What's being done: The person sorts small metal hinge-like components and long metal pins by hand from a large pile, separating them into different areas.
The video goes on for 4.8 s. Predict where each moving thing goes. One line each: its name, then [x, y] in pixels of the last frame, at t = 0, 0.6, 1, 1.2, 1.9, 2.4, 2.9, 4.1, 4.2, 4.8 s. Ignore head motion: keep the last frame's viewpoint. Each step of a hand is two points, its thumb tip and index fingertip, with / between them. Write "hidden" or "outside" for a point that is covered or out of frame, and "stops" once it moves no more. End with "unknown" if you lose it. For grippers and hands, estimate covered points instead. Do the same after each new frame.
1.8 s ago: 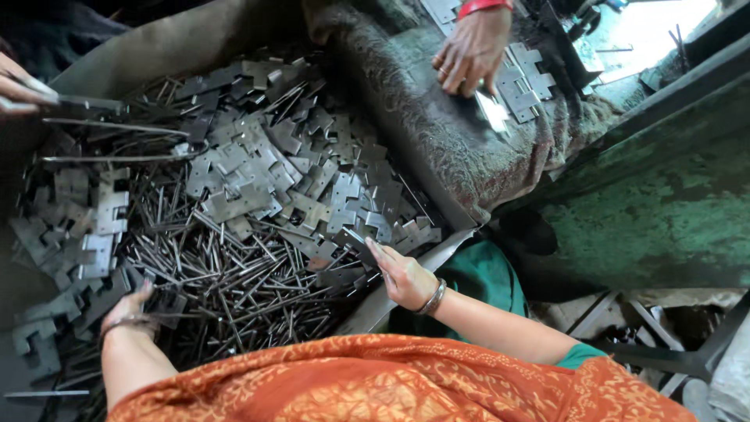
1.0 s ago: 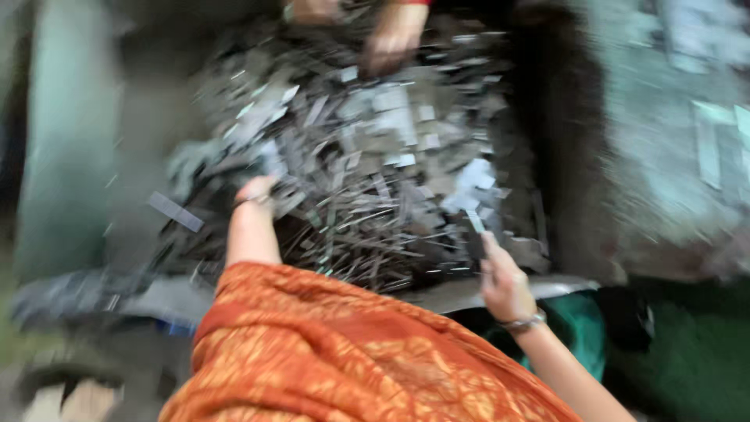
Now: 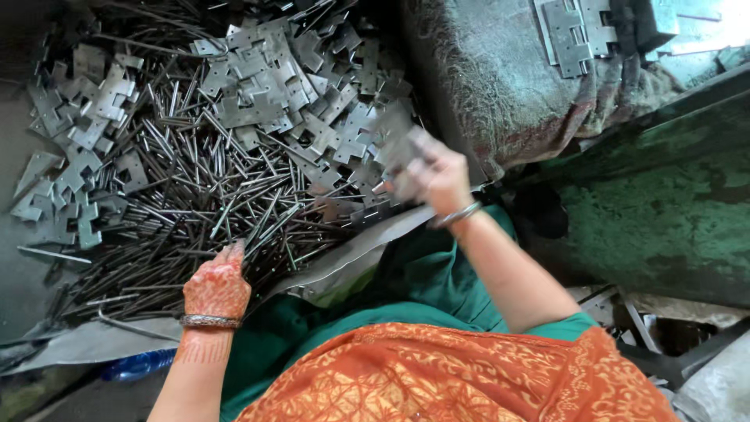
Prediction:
notched steel hinge leaf: [396, 138] [511, 55] hidden hidden hidden hidden hidden hidden hidden hidden
notched steel hinge leaf: [401, 158] [503, 56] hidden hidden hidden hidden hidden hidden hidden hidden
notched steel hinge leaf: hidden [287, 224] [100, 222] [89, 267] [123, 227] [259, 221] [491, 19] hidden hidden hidden
notched steel hinge leaf: hidden hidden hidden [389, 141] [420, 127] [273, 222] [510, 14] hidden hidden hidden
left hand: [238, 268]/[244, 245] [273, 270]/[288, 239] [141, 265]/[97, 224] [135, 264]/[99, 228] [138, 207]/[145, 204] [244, 215]/[274, 197] [203, 223]/[197, 193] [163, 257]/[163, 254] [159, 261]/[155, 259] [153, 293]/[129, 279]
right hand: [417, 162]/[413, 136] [415, 124]/[420, 104] [399, 166]/[404, 142] [398, 165]/[397, 142] [417, 116]/[412, 110] [301, 246]/[276, 220] [512, 62]/[523, 39] [338, 174]/[326, 157] [323, 186]/[310, 171] [197, 269]/[178, 231]

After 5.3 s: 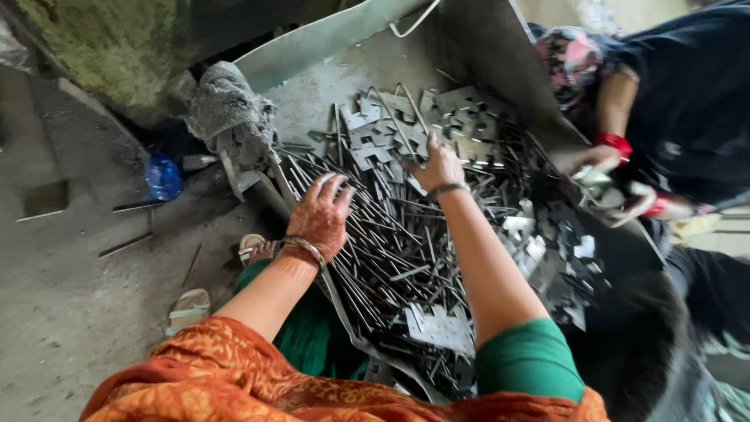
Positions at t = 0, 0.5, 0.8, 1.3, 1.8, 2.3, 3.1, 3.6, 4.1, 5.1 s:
long two-pronged metal tool: [402, 127] [399, 166] [423, 200] [481, 295] [490, 308] [593, 326] [537, 361] [579, 418] [568, 324] hidden
left hand: [341, 211]/[349, 188] [334, 208]/[341, 186] [329, 208]/[332, 188] [331, 203]/[331, 185] [333, 206]/[331, 194] [319, 218]/[321, 206] [295, 197]/[285, 182] [323, 200]/[324, 189] [402, 263]/[415, 252] [390, 261]/[403, 241]
right hand: [403, 165]/[436, 133] [419, 213]/[431, 164] [459, 251]/[460, 203] [505, 360]/[512, 312] [487, 358]/[509, 330] [565, 355]/[584, 359] [537, 418]/[552, 394] outside [534, 382]/[559, 365] [485, 340]/[503, 321]

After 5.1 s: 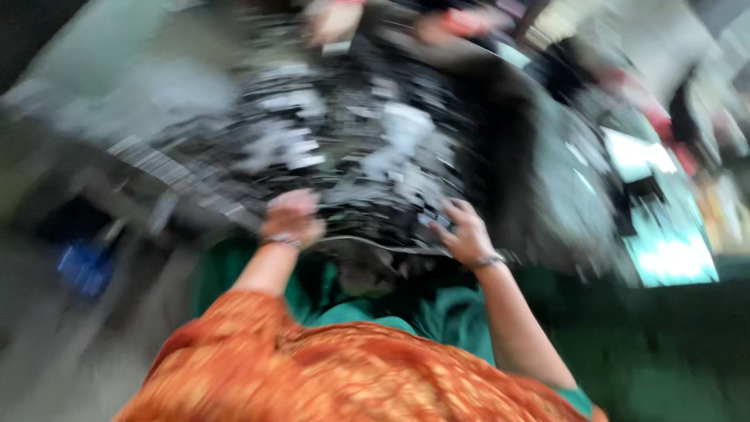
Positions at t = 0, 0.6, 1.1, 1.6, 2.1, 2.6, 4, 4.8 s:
gray notched hinge leaf: hidden hidden hidden hidden hidden hidden [283, 185] [300, 170]
dark notched hinge leaf: hidden hidden hidden hidden hidden hidden [446, 240] [441, 258]
left hand: [319, 218]/[317, 195] [332, 184]/[330, 165] [331, 185]/[326, 160] [340, 176]/[333, 149] [305, 219]/[295, 186] [278, 210]/[279, 180] [280, 229]/[281, 181] [300, 246]/[312, 224]
right hand: [428, 227]/[435, 201] [460, 261]/[469, 238] [539, 318]/[551, 302] [590, 393]/[604, 382] [527, 301]/[534, 282] [530, 237]/[536, 219] [475, 253]/[473, 243] [453, 264]/[449, 255]

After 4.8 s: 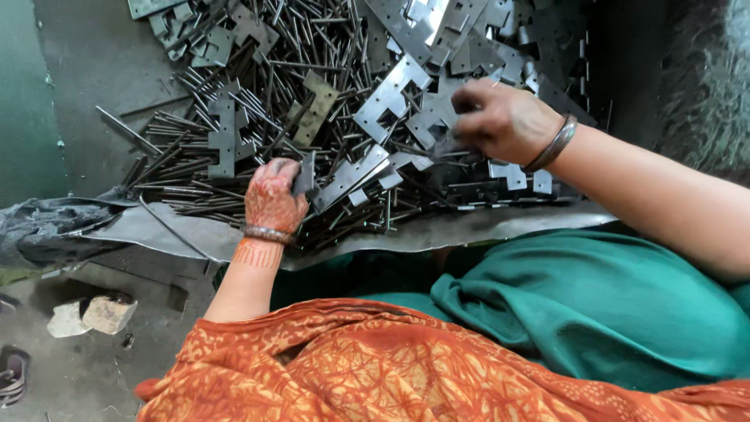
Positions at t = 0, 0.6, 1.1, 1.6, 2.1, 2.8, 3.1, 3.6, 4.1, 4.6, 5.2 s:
dark notched hinge leaf: [451, 138] [416, 76] [679, 24] hidden hidden hidden hidden hidden hidden hidden hidden
notched steel hinge leaf: [305, 176] [353, 145] [690, 16] outside hidden hidden hidden hidden hidden hidden hidden
shiny notched hinge leaf: [390, 98] [390, 98] [390, 98] [405, 88] [195, 68] [217, 103] [357, 130] outside outside hidden hidden
gray notched hinge leaf: hidden hidden hidden hidden [482, 120] [464, 59] [376, 122] outside outside hidden hidden
brass-tinted hinge leaf: [314, 108] [314, 108] [314, 108] [314, 108] [314, 108] [314, 108] [314, 108] [294, 74] [353, 84] [258, 102] [155, 120]
notched steel hinge leaf: hidden hidden hidden hidden hidden hidden hidden hidden hidden [485, 118] [457, 42]
long metal pin: hidden hidden hidden hidden hidden [273, 101] [375, 133] hidden hidden hidden hidden
left hand: [299, 190]/[297, 165] [335, 119]/[364, 96] [380, 99]/[357, 64] [371, 115]/[364, 95] [255, 85]/[246, 66] [235, 72]/[247, 68] [342, 107]/[379, 102] [304, 100]/[292, 50] [320, 75]/[315, 67] [312, 145]/[303, 131] [261, 106]/[282, 93]
right hand: [473, 137]/[459, 130] [420, 113]/[417, 51] outside unknown

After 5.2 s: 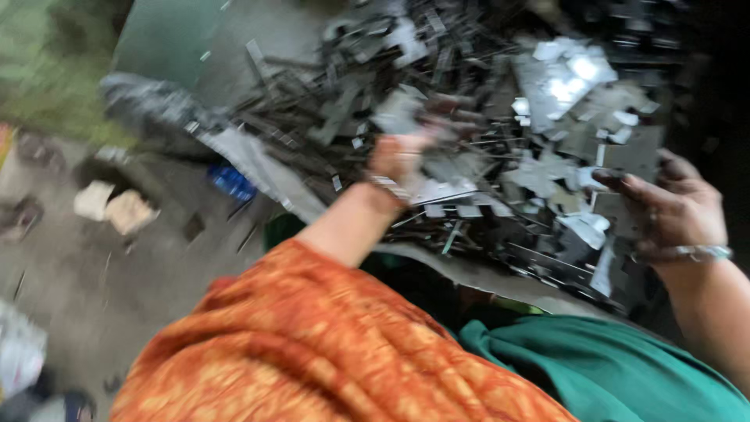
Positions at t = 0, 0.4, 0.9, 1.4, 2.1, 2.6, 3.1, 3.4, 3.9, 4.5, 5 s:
gray notched hinge leaf: [340, 111] [343, 117] [347, 122] [351, 128] hidden hidden hidden hidden hidden hidden hidden
notched steel hinge leaf: [627, 176] [610, 192] [594, 206] [716, 199] outside hidden hidden hidden hidden hidden hidden
notched steel hinge leaf: hidden hidden hidden hidden [519, 222] [550, 233] [529, 257] [536, 274] [536, 274] [536, 274] hidden
dark notched hinge leaf: hidden hidden hidden hidden hidden hidden [640, 254] [702, 242] [683, 252] [700, 229] [705, 200]
notched steel hinge leaf: hidden hidden hidden hidden hidden hidden [559, 226] [551, 180] [602, 171] [547, 143] [681, 192]
long metal pin: hidden hidden hidden hidden hidden hidden hidden hidden hidden [531, 173] [641, 193]
left hand: [445, 140]/[463, 139] [537, 212]/[544, 193] [370, 134]/[334, 106] [362, 151]/[333, 106] [484, 226]/[509, 200] [512, 235]/[538, 224] [517, 235]/[531, 203] [493, 152]/[500, 142] [540, 190]/[580, 151] [539, 139]/[541, 135] [619, 252]/[606, 217]
right hand: [649, 176]/[652, 148] [472, 223]/[460, 173] [599, 250]/[603, 207] [728, 251]/[744, 226] [618, 205]/[623, 165] [633, 230]/[635, 222] [622, 253]/[627, 236] [717, 207]/[698, 208] [678, 214]/[665, 210] [661, 224]/[670, 193] [688, 223]/[687, 186]

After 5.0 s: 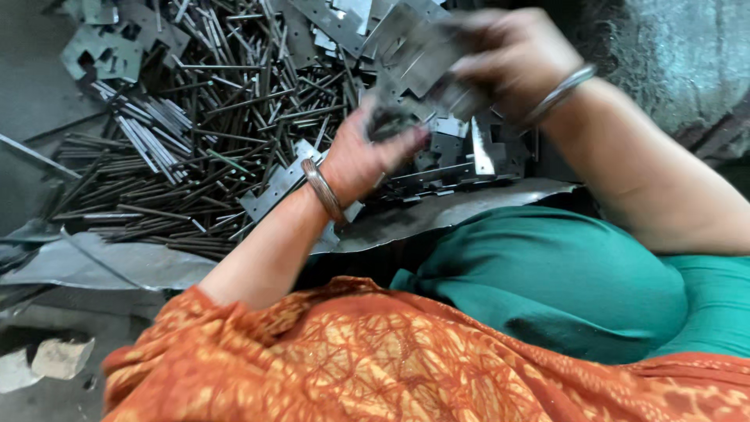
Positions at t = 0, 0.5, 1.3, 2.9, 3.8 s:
dark notched hinge leaf: [424, 49] [707, 14] [707, 14] hidden hidden
notched steel hinge leaf: [404, 53] [695, 15] [695, 15] hidden hidden
notched steel hinge leaf: hidden hidden hidden [419, 114] [272, 98]
left hand: [416, 139]/[400, 105] [347, 164]/[353, 163] [322, 111]/[331, 100] [387, 146]/[381, 108] [261, 98]/[270, 80]
right hand: [465, 67]/[445, 27] [533, 57]/[551, 43] [500, 112]/[492, 76] unknown

